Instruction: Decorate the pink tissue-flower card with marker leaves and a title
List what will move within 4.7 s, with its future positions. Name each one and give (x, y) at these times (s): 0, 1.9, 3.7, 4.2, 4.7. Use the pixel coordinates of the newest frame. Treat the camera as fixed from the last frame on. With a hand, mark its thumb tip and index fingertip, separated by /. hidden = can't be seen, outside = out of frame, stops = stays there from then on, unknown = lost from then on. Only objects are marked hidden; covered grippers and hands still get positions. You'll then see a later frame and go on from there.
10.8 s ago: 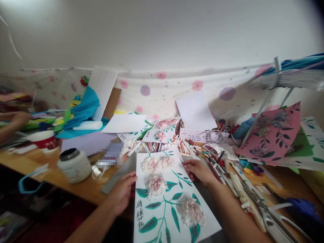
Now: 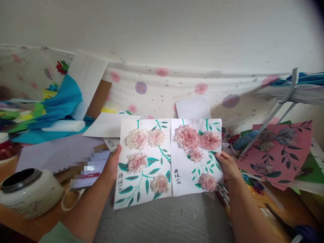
white card with pale pink tissue flowers: (144, 162) (144, 164) (141, 172) (133, 170) (132, 169)
white card with deeper pink tissue flowers: (196, 156) hidden (179, 161) (163, 165) (161, 167)
left hand: (123, 146)/(133, 142) (124, 145)/(133, 142) (129, 148)/(136, 148) (136, 151)/(136, 149) (140, 157)/(140, 149)

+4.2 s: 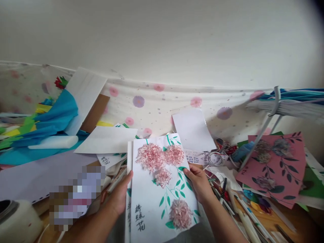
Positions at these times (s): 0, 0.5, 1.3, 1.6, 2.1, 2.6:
white card with pale pink tissue flowers: (129, 192) (128, 192) (126, 185) (130, 192) (144, 187) hidden
white card with deeper pink tissue flowers: (163, 186) (160, 188) (161, 189) (168, 178) (197, 175) (184, 176)
left hand: (133, 170)/(133, 166) (138, 176)/(138, 166) (138, 175)/(139, 169) (134, 170)/(137, 166) (129, 166)/(134, 163) unknown
right hand: (183, 170)/(181, 169) (179, 171)/(179, 166) (180, 173)/(185, 172) (187, 169)/(193, 168) (215, 163)/(218, 160) (201, 167)/(203, 164)

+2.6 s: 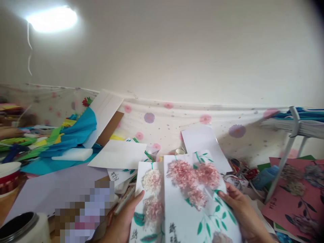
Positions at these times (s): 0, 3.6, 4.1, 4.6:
white card with pale pink tissue flowers: hidden (130, 137) (137, 162) (140, 168)
blank white paper sheet: (118, 155) hidden hidden outside

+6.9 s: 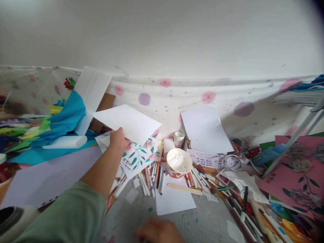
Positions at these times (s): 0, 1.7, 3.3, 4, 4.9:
blank white paper sheet: (129, 122) (203, 126) (206, 127) stops
left hand: (121, 120)/(123, 120) (165, 137)/(164, 134) (146, 153)/(153, 145) (152, 155)/(155, 148) (150, 155)/(155, 148)

